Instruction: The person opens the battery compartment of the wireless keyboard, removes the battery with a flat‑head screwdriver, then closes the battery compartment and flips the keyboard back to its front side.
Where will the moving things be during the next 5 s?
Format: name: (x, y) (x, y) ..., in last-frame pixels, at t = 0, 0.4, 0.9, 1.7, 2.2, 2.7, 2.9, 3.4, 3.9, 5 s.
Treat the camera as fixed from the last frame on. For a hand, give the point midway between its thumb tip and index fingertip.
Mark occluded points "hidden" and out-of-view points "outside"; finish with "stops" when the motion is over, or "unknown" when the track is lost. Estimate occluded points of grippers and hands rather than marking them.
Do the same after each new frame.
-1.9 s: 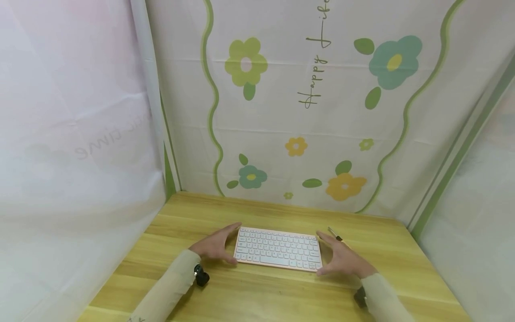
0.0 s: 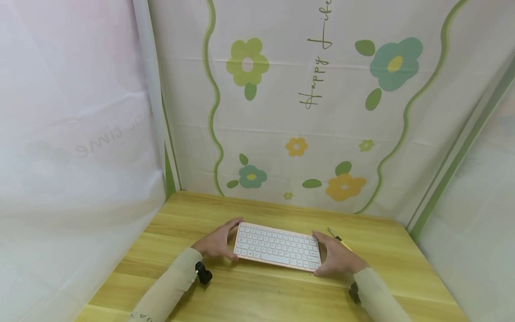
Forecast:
pink wireless keyboard with white keys: (278, 247) (277, 244) (274, 237) (276, 224) (271, 226) (272, 228) (272, 228) (276, 226) (287, 225) (297, 227)
left hand: (240, 241) (239, 233) (242, 220) (267, 192) (275, 190) (276, 196) (277, 198) (272, 215) (265, 242) (267, 249)
right hand: (314, 255) (312, 255) (307, 254) (290, 251) (300, 211) (281, 190) (276, 191) (283, 191) (309, 191) (327, 201)

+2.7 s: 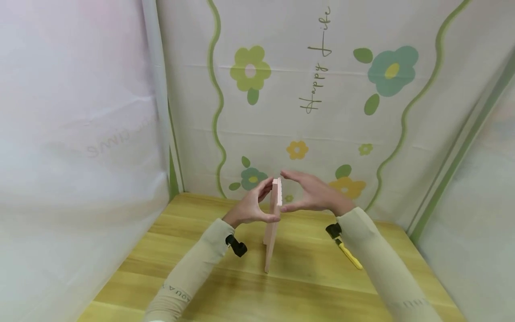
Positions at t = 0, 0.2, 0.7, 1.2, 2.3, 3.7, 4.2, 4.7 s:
pink wireless keyboard with white keys: (273, 227) (273, 227) (277, 225) (288, 225) (297, 228) (274, 246) (273, 251) (273, 251)
left hand: (277, 197) (278, 199) (273, 215) (266, 243) (268, 249) (238, 242) (238, 245) (238, 246)
right hand: (281, 190) (277, 192) (284, 192) (309, 192) (327, 202) (313, 251) (310, 256) (310, 257)

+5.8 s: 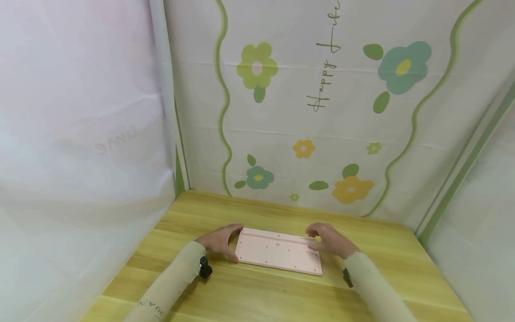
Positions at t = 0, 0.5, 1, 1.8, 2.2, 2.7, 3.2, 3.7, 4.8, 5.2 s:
small pink battery cover: (304, 240) hidden hidden hidden hidden (303, 239) (304, 240) (306, 239) (313, 231) (312, 231)
right hand: (309, 242) (303, 242) (302, 243) (304, 242) (304, 242) (305, 242) (305, 241) (306, 238) (315, 233) (315, 234)

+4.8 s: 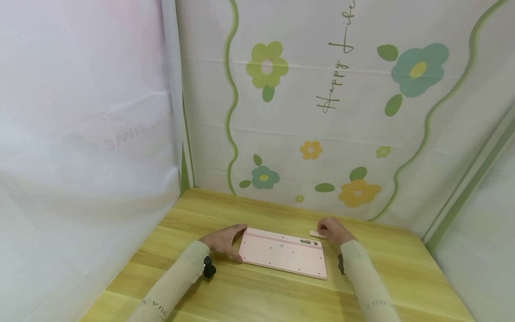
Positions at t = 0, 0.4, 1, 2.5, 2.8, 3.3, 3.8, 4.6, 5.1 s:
yellow-handled flat-head screwdriver: (357, 253) (357, 253) (357, 253) (357, 253) (356, 253) (356, 252) (356, 251) (360, 248) (351, 243)
right hand: (320, 236) (320, 237) (327, 233) (362, 264) (360, 264) (359, 262) (359, 258) (365, 255) (357, 250)

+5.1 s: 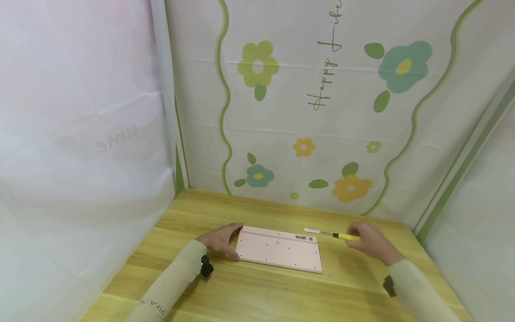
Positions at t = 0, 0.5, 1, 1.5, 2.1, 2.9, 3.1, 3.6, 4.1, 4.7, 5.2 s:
yellow-handled flat-head screwdriver: (344, 236) (328, 232) (324, 232) (320, 231) (320, 232) (328, 239) (328, 239) (335, 238) (349, 235) (347, 242) (345, 245)
right hand: (350, 243) (335, 237) (330, 236) (327, 235) (328, 236) (334, 245) (334, 246) (341, 244) (353, 243) (351, 249) (350, 253)

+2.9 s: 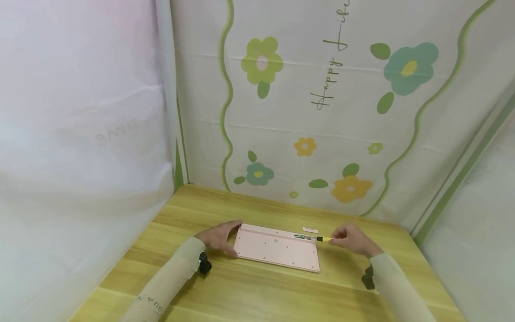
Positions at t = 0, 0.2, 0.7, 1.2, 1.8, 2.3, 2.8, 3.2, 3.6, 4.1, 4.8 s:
yellow-handled flat-head screwdriver: (327, 239) (327, 239) (334, 239) (348, 236) (345, 243) (344, 246) stops
right hand: (332, 245) (332, 246) (339, 245) (351, 244) (349, 250) (348, 254) (347, 253) (342, 246) (325, 243) (307, 240) (304, 241)

